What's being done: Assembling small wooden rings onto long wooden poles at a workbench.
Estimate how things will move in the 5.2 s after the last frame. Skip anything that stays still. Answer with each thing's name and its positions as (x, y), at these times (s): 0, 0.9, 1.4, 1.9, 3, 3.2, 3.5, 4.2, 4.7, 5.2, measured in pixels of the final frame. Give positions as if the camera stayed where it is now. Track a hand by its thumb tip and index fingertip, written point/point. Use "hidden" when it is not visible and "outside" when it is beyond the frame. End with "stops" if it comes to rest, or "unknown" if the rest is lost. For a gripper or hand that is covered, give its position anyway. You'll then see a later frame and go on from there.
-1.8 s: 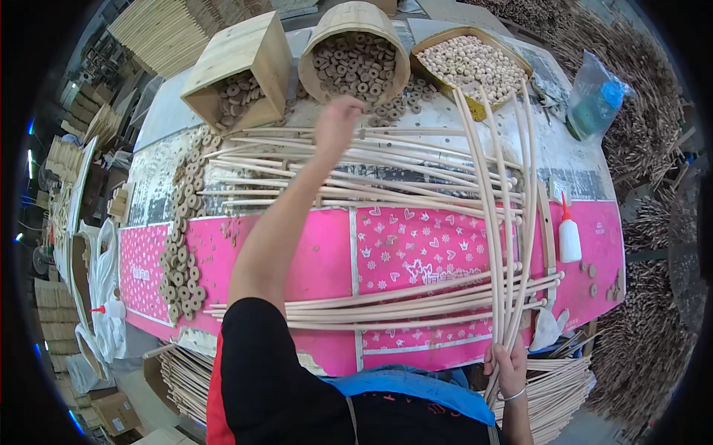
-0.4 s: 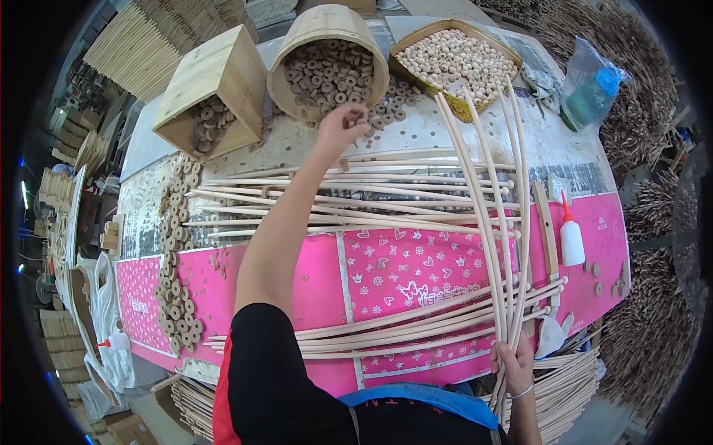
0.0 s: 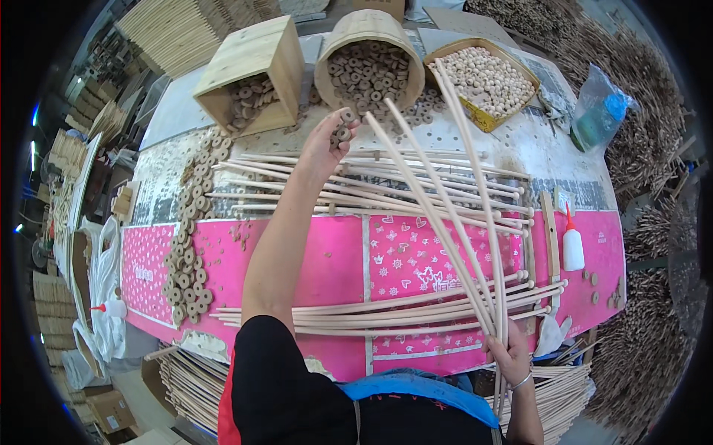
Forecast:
bunch of long wooden poles: (468, 234) (412, 247) (398, 250) (371, 218) (393, 92) (385, 158) (379, 216) (376, 227) (375, 217) (380, 152)
handful of small wooden rings: (342, 130) (261, 184) (248, 192) (231, 212) (250, 218) (246, 210) (235, 209) (234, 206) (232, 215) (256, 225)
left hand: (336, 113)/(347, 111) (254, 163)/(265, 167) (238, 173)/(250, 176) (227, 193)/(239, 189) (236, 200)/(245, 193) (231, 194)/(242, 189) (218, 197)/(229, 194) (221, 189)/(232, 191) (217, 192)/(232, 196) (249, 208)/(258, 201)
right hand: (490, 338)/(489, 323) (462, 349)/(460, 333) (457, 341)/(453, 325) (437, 289)/(440, 280) (425, 137)/(427, 125) (444, 196)/(444, 190) (461, 267)/(459, 261) (458, 277)/(461, 278) (451, 267)/(454, 268) (409, 181)/(413, 170)

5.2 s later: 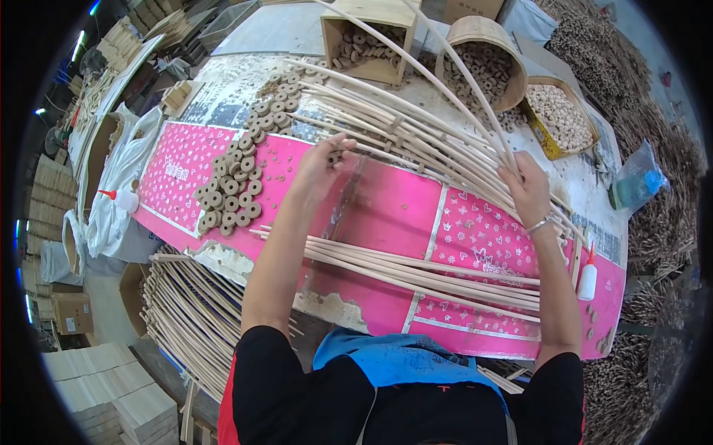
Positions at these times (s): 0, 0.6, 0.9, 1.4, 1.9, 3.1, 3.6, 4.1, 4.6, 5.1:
bunch of long wooden poles: (485, 136) (451, 189) (452, 190) (468, 146) (464, 173) (448, 143) (455, 131) (423, 167) (412, 176) (415, 175)
handful of small wooden rings: (335, 157) (306, 150) (307, 147) (375, 152) (291, 153) (390, 158) hidden hidden hidden hidden
small wooden ring: hidden hidden hidden hidden hidden hidden (247, 114) (260, 100) (266, 109) (292, 115)
left hand: (337, 138)/(346, 136) (291, 126)/(305, 123) (295, 126)/(308, 122) (382, 136)/(376, 128) (283, 135)/(294, 129) (390, 144)/(386, 129) (249, 113)/(247, 107) (265, 99)/(263, 94) (269, 108)/(272, 101) (305, 115)/(307, 109)
right hand: (501, 168)/(504, 161) (501, 251)/(500, 246) (498, 251)/(498, 246) (491, 184)/(491, 172) (507, 257)/(503, 248) (476, 212)/(474, 203) (502, 197)/(496, 188) (485, 209)/(480, 199) (474, 217)/(469, 206) (463, 207)/(458, 197)

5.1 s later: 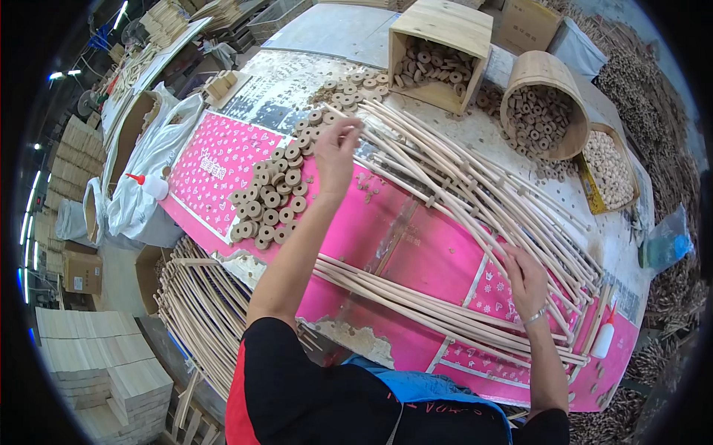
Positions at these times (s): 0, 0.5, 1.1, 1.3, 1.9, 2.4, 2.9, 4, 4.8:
bundle of long wooden poles: (429, 310) (429, 310) (429, 310) (429, 310) (429, 310) (429, 310) (429, 310) (678, 290) (627, 317)
single long wooden pole: hidden hidden (454, 304) (466, 296) (471, 296) (499, 232) hidden hidden hidden
small wooden ring: (348, 130) (317, 174) (291, 225) (291, 230) (347, 213) (472, 223) hidden hidden hidden
left hand: (362, 134)/(365, 127) (321, 161)/(322, 141) (285, 208)/(293, 193) (289, 210)/(300, 199) (339, 191)/(363, 190) (477, 221)/(485, 215) (337, 247)/(347, 231) (518, 250)/(544, 231) (536, 131)/(538, 120)
right hand: (509, 258)/(505, 247) (484, 317)/(495, 288) (477, 324)/(479, 315) (487, 315)/(488, 308) (495, 316)/(495, 307) (504, 249)/(505, 235) (488, 334)/(496, 309) (663, 292)/(661, 271) (585, 375)/(582, 366)

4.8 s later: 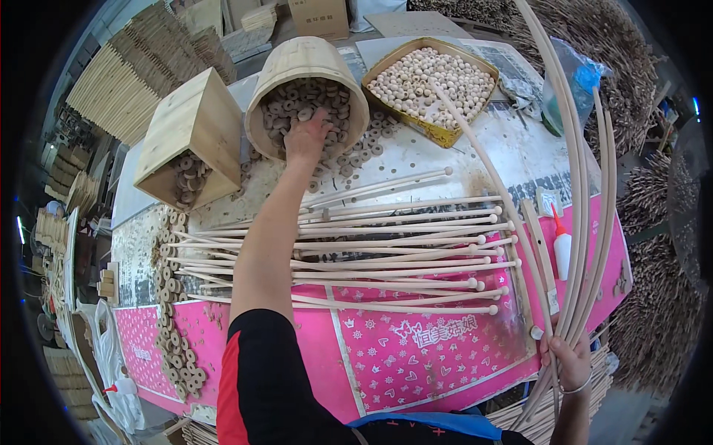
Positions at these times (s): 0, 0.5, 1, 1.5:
bundle of long wooden poles: (574, 228) (510, 239) (428, 277) (339, 323)
handful of small wooden rings: (315, 122) (291, 142) (257, 236) (225, 290)
left hand: (328, 125)/(322, 113) (286, 118)/(291, 119) (248, 210)/(257, 196) (209, 267)/(215, 250)
right hand: (554, 340)/(549, 323) (512, 352)/(509, 335) (462, 381)/(461, 363) (421, 392)/(417, 369)

